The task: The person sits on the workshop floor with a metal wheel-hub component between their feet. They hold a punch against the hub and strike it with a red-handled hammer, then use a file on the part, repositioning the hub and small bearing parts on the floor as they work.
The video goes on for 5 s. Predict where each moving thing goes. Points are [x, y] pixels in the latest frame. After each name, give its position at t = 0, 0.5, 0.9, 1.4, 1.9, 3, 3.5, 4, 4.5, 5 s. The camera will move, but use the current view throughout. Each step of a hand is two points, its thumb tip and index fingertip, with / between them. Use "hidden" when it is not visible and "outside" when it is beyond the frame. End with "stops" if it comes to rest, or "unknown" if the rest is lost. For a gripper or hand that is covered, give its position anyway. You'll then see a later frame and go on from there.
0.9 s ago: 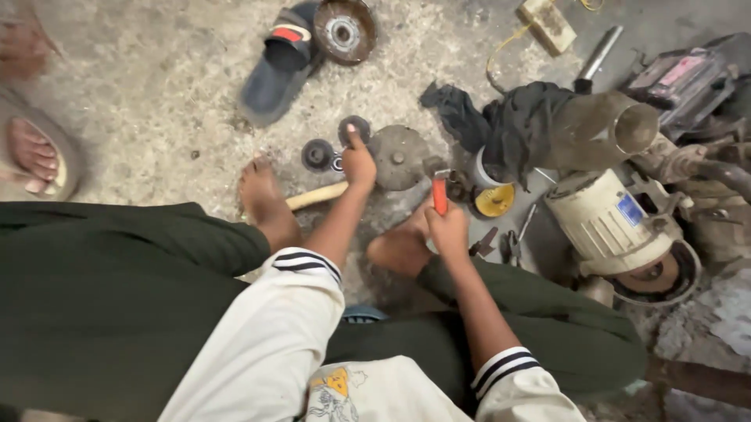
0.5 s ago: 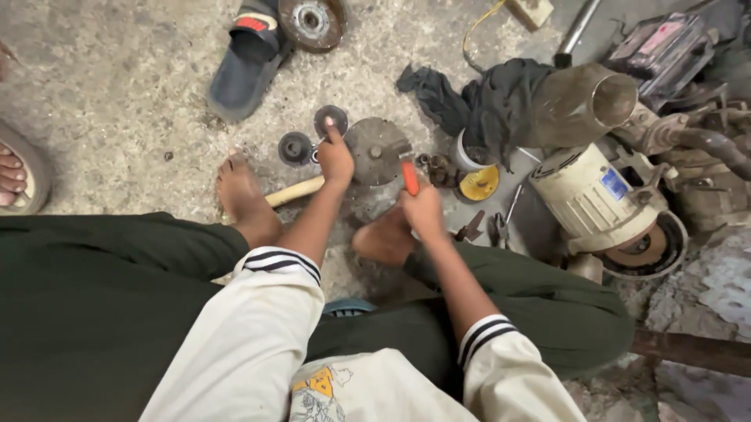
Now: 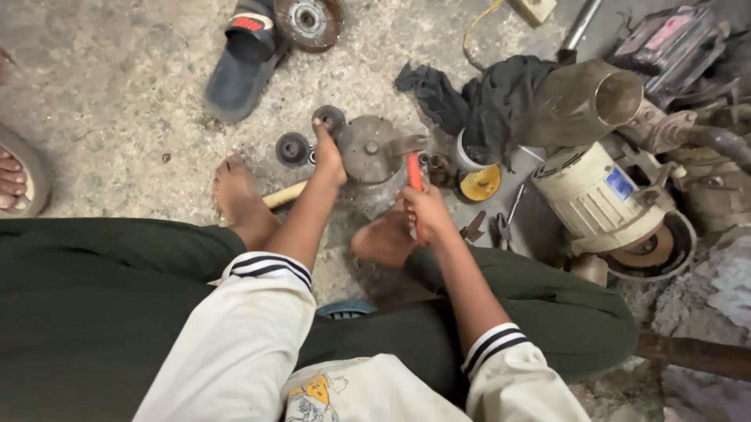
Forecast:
red-handled hammer: [414, 166] [424, 177] [426, 178] [426, 177] [426, 176] [428, 173] [429, 167] [426, 174] [423, 173] [425, 168]
large grey metal disc: [371, 149] [388, 74] [376, 104] stops
dark round bearing housing: [329, 121] [333, 119] [337, 118] [331, 126] [275, 129] [372, 141] [389, 148] [389, 151] [389, 145] [388, 151]
left hand: [317, 117]/[348, 123] [353, 69]/[340, 68] [341, 141]/[335, 103] [338, 134]/[319, 105] [289, 144]/[285, 120] [369, 165]/[363, 122] [391, 171]/[389, 128] [390, 169]/[391, 128] [400, 164]/[381, 122] [396, 173]/[386, 128]
right hand: [403, 193]/[403, 192] [412, 194]/[417, 203] [415, 195]/[421, 203] [415, 193]/[419, 201] [416, 194]/[422, 202] [415, 192]/[422, 191] [426, 184]/[427, 185] [425, 189]/[427, 186] [423, 192]/[428, 187] [426, 182]/[432, 181]

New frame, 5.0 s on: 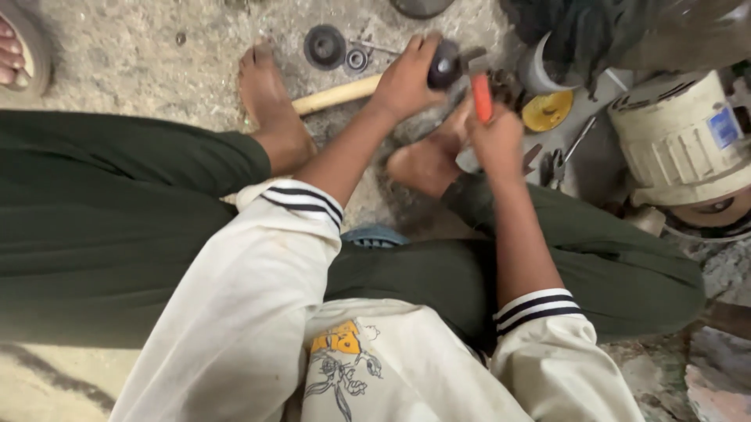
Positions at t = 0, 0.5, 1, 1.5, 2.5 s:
red-handled hammer: [481, 91] [486, 98] [485, 99] [480, 103] [550, 84]
dark round bearing housing: [440, 64] [364, 8] [332, 15] [306, 11] [292, 5]
dark round bearing housing: [325, 47] [325, 47] [325, 47] [325, 47] [443, 56]
left hand: [442, 95]/[439, 32] [349, 14]/outside [344, 61]/[320, 10] [306, 30]/[296, 5] [442, 23]/[437, 29]
right hand: [479, 111]/[487, 110] [475, 124]/[478, 129] [472, 122]/[475, 129] [470, 119]/[473, 128] [516, 105]/[513, 102]

